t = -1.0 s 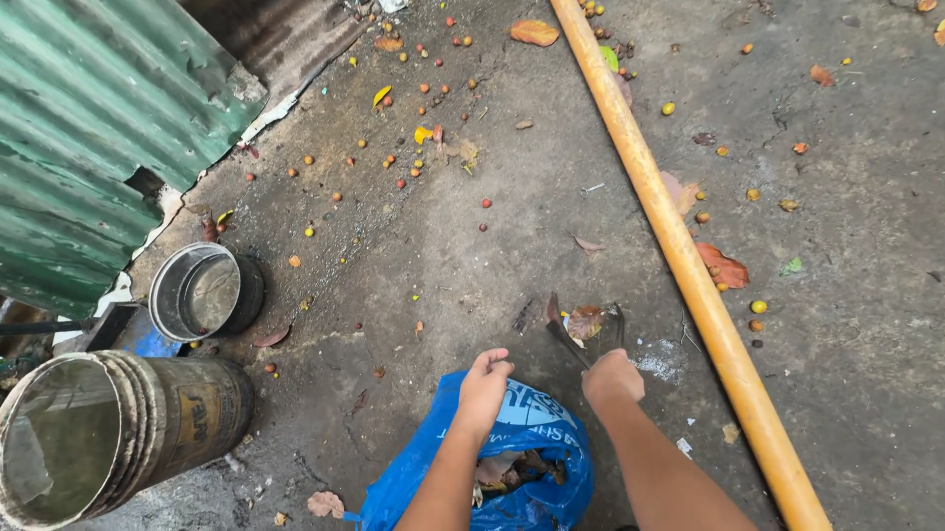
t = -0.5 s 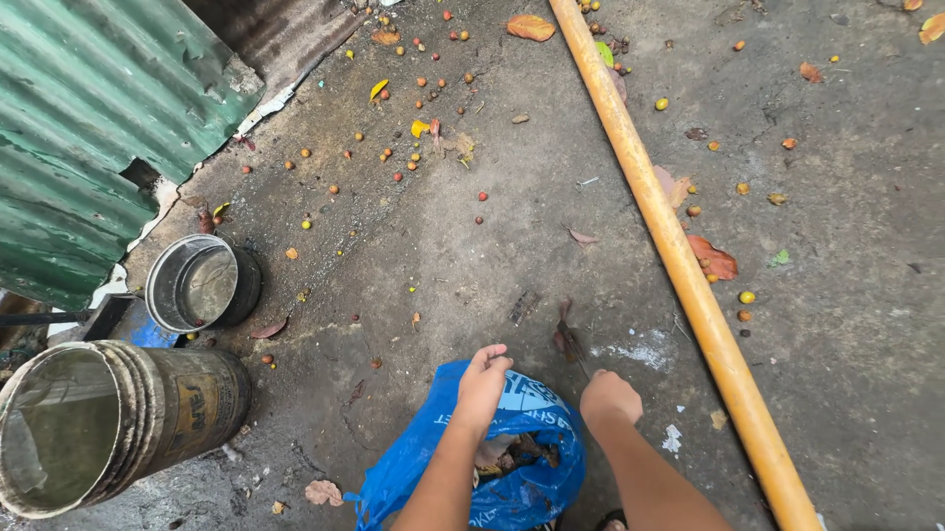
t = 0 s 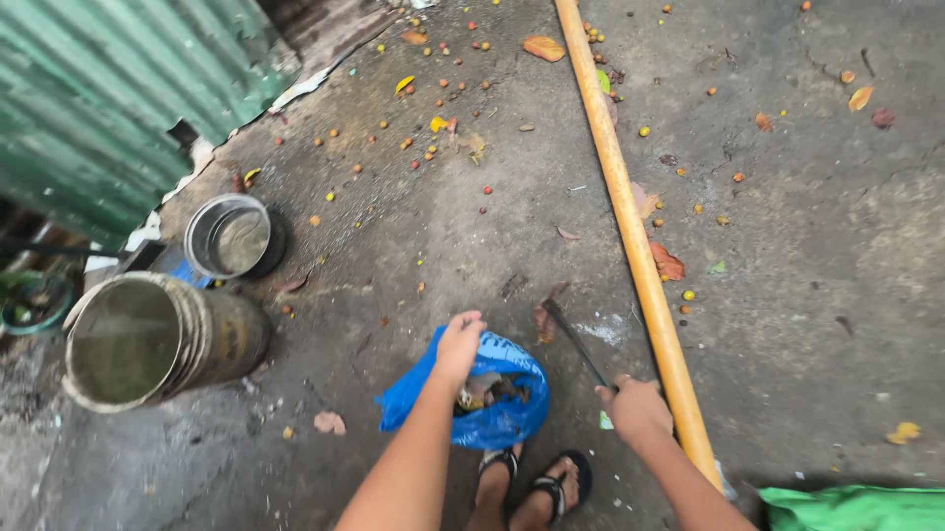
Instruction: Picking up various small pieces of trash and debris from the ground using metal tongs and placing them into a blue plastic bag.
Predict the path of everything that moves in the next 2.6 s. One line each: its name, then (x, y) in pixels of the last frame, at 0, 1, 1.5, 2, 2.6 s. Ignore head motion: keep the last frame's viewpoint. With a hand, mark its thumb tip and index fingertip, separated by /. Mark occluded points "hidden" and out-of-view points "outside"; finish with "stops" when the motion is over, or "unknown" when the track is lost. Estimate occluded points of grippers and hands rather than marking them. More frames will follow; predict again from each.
metal tongs: (582, 351) (471, 384) (489, 357) (513, 339) (496, 292)
left hand: (482, 326)/(478, 316) (380, 389)/(382, 373) (356, 362)/(364, 345) (326, 352)/(335, 337) (310, 372)/(311, 355)
right hand: (599, 388)/(615, 389) (478, 402)/(502, 435) (505, 398)/(522, 446) (532, 382)/(547, 430) (530, 324)/(546, 350)

